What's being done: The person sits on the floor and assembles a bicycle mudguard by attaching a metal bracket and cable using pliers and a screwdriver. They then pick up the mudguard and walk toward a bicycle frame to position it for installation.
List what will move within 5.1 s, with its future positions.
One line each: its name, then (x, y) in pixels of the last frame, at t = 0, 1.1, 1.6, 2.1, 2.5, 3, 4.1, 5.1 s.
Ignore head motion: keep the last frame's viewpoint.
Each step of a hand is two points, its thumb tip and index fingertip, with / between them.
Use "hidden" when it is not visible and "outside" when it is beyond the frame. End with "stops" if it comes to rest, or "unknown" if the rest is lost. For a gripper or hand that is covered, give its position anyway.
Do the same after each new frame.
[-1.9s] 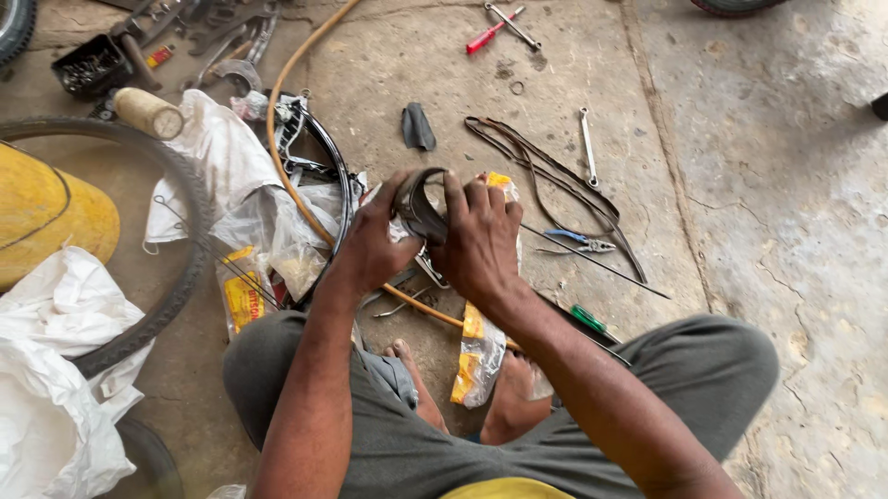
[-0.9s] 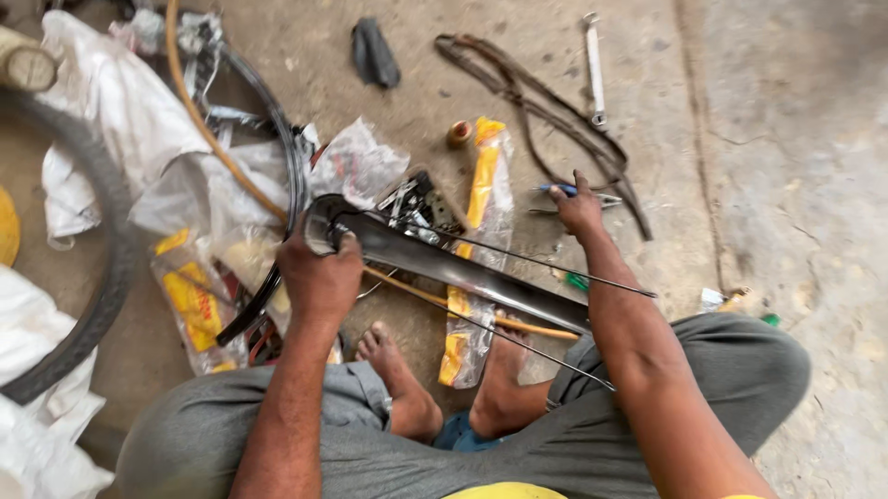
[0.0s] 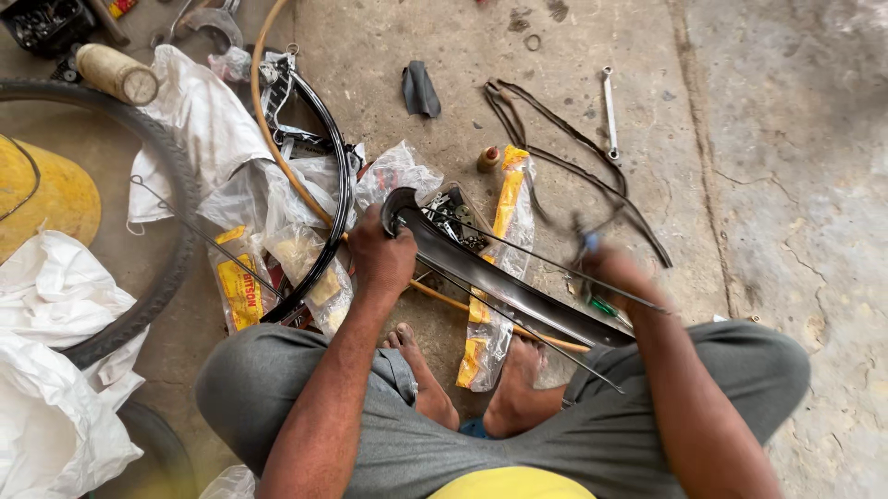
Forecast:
long black mudguard with wire stay: (472, 270) (460, 285) (460, 280) (461, 275) (456, 266) stops
blue-handled pliers: (588, 243) (449, 291) (444, 284) (441, 275) (442, 275) (447, 278) stops
left hand: (400, 228)/(395, 217) (388, 276)/(384, 261) (388, 272)/(388, 260) (392, 273)/(388, 253) (391, 267)/(389, 250) (390, 263)/(389, 249) stops
right hand: (582, 257)/(575, 262) (476, 332)/(462, 280) (473, 331)/(453, 283) (485, 312)/(456, 266) (483, 309)/(451, 268) (490, 309)/(465, 259) (478, 313)/(474, 275) (483, 311)/(468, 265)

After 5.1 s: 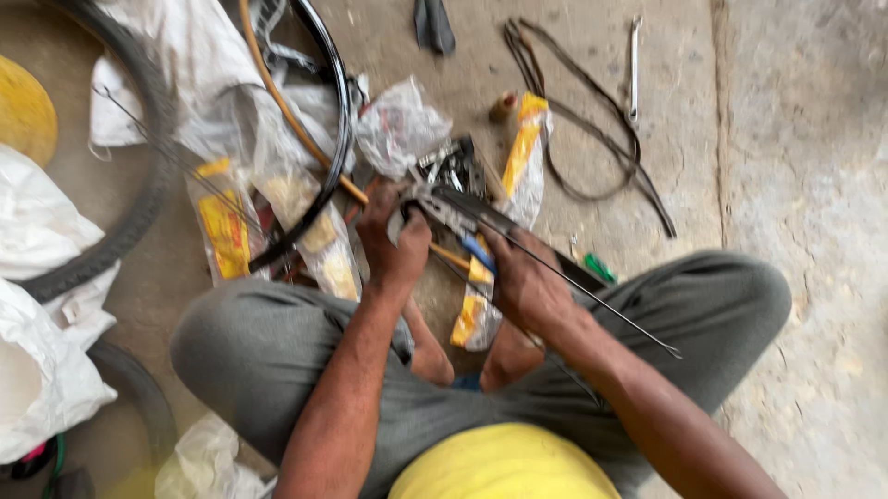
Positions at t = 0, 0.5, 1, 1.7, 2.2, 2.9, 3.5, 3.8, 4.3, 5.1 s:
long black mudguard with wire stay: (483, 216) (480, 216) (479, 219) (481, 230) (481, 238) (478, 239) (478, 235) (477, 238) (485, 241) (481, 232)
blue-handled pliers: (462, 233) (465, 236) (463, 232) (469, 241) (464, 248) (467, 246) (461, 249) (462, 250) (479, 250) (467, 251)
left hand: (409, 208)/(409, 186) (407, 202)/(410, 188) (411, 217)/(410, 196) (418, 221)/(417, 210) (414, 219)/(411, 202) (412, 220)/(411, 207) (410, 230)/(410, 214) (416, 236)/(416, 220) (422, 234)/(413, 207) (414, 228)/(412, 214)
right hand: (497, 267)/(486, 218) (496, 269)/(487, 238) (493, 263)/(491, 212) (484, 291)/(476, 268) (490, 278)/(486, 248) (492, 284)/(478, 254) (497, 278)/(494, 232) (512, 268)/(495, 231) (484, 299)/(469, 281) (496, 284)/(496, 235)

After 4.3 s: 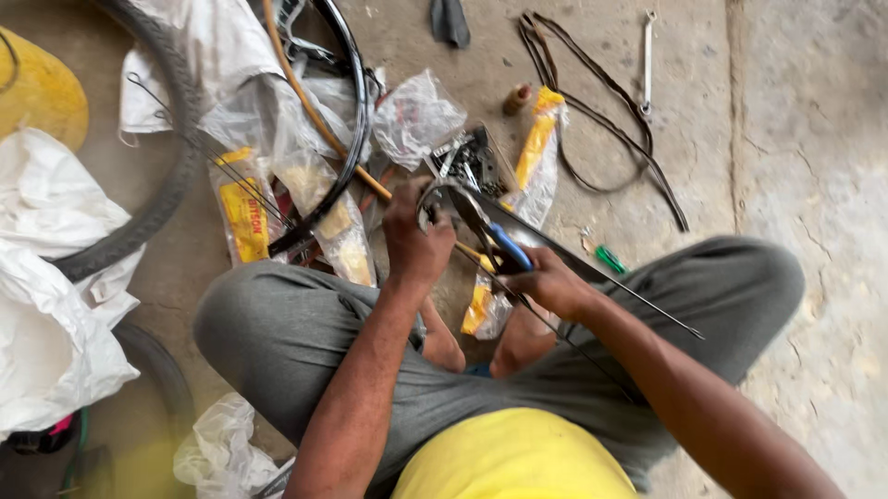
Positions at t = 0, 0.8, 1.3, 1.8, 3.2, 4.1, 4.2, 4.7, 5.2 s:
long black mudguard with wire stay: (499, 222) (493, 208) (502, 219) (499, 222) (505, 240) (506, 234) (525, 236) (598, 239) (495, 199)
blue-handled pliers: (493, 233) (482, 235) (482, 243) (480, 243) (478, 243) (478, 243) (484, 244) (590, 214) (636, 156)
left hand: (438, 214)/(430, 187) (430, 209)/(428, 195) (431, 217)/(429, 195) (427, 219)/(427, 200) (437, 219)/(431, 200) (434, 225)/(431, 211) (438, 218)/(437, 201) (545, 199)/(527, 169) (271, 70)/(277, 65)
right hand: (497, 280)/(482, 264) (509, 265)/(509, 218) (506, 275)/(498, 244) (504, 272)/(495, 226) (495, 289)/(489, 271) (514, 281)/(496, 250) (501, 285)/(491, 269) (623, 223)/(605, 236) (602, 238)/(611, 187)

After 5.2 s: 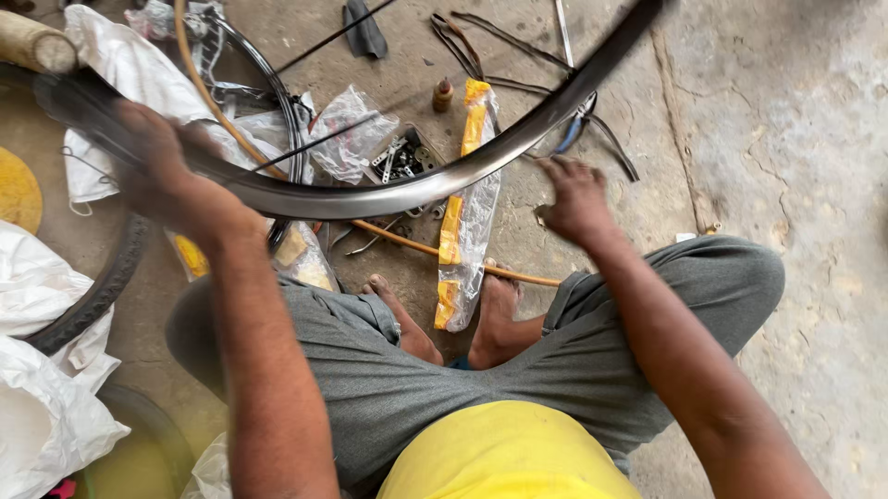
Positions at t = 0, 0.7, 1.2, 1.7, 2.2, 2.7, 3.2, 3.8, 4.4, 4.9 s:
long black mudguard with wire stay: (402, 194) (449, 162) (393, 128) (367, 42) stops
small metal bolt and nut: hidden hidden hidden (546, 207) (475, 176) (411, 184) (402, 176) (391, 179) (397, 182) (403, 195)
left hand: (137, 116)/(155, 111) (303, 242)/(346, 229) (323, 236)/(350, 235) (460, 234)/(458, 243) (455, 200)/(457, 208) (404, 177)/(421, 182) (386, 174)/(397, 175) (378, 170)/(382, 171) (386, 175)/(391, 179) (390, 186)/(393, 185)
right hand: (543, 211)/(540, 159) (432, 149)/(448, 141) (485, 169)/(485, 153) (540, 210)/(541, 205) (477, 175)/(473, 167) (416, 189)/(413, 176) (411, 170)/(402, 160) (399, 183)/(393, 174) (405, 184)/(403, 176) (406, 185)/(403, 180)

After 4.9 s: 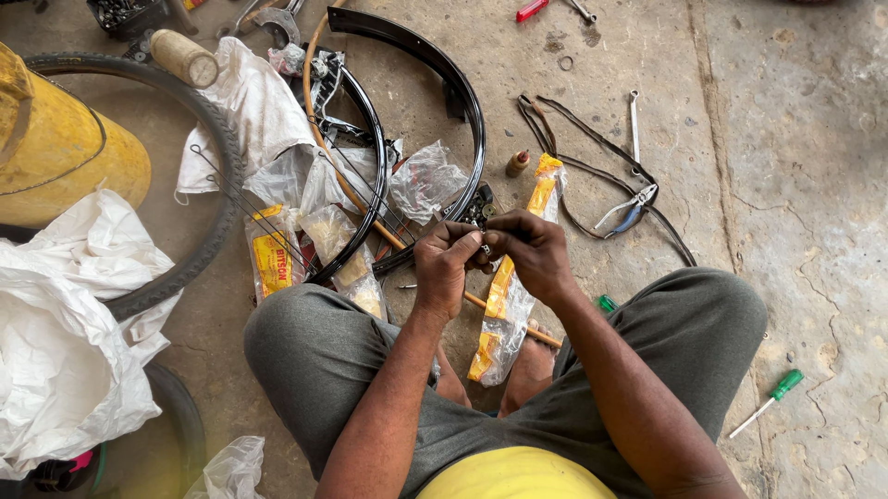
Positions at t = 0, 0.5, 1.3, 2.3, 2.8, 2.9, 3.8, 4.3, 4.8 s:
long black mudguard with wire stay: (473, 108) (473, 108) (473, 108) (476, 121) (474, 112) (473, 104) (248, 99) (239, 110) (259, 156)
black mudguard with sticker and bracket: (382, 152) (382, 152) (382, 152) (382, 152) (382, 152) (382, 152) (372, 145) (411, 143) (527, 37)
small metal bolt and nut: (484, 243) (494, 223) (435, 225) hidden hidden hidden hidden hidden hidden
clear plastic wrapping sleeve: (334, 238) (334, 238) (334, 238) (334, 238) (334, 238) (334, 238) (334, 238) (334, 238) (332, 155)
left hand: (474, 233)/(476, 232) (490, 233)/(487, 225) (434, 221)/(433, 215) (463, 216)/(448, 205) (456, 228)/(458, 222) (451, 220)/(450, 220) (294, 252)/(283, 247) (286, 268)/(277, 272) (395, 154)/(396, 146)
right hand: (490, 235)/(487, 229) (503, 217)/(498, 234) (511, 238)/(509, 247) (410, 142)/(414, 138) (375, 154)/(366, 144) (419, 120)/(405, 101) (368, 211)/(381, 215) (401, 203)/(414, 194) (496, 152)/(551, 86)

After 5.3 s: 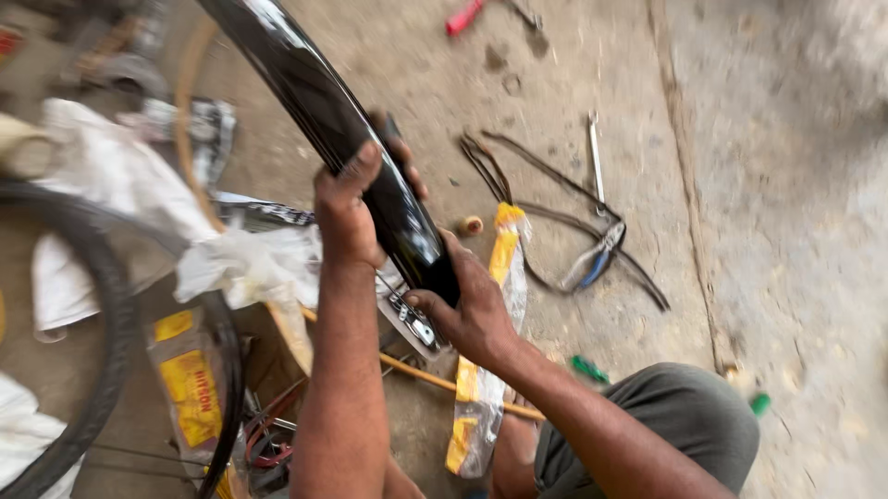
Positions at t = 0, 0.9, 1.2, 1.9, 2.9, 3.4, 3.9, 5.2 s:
black mudguard with sticker and bracket: (340, 132) outside hidden outside outside outside outside outside
left hand: (375, 148)/(383, 117) outside unknown
right hand: (407, 301)/(445, 229) (561, 351)/(442, 291) outside outside outside outside outside outside

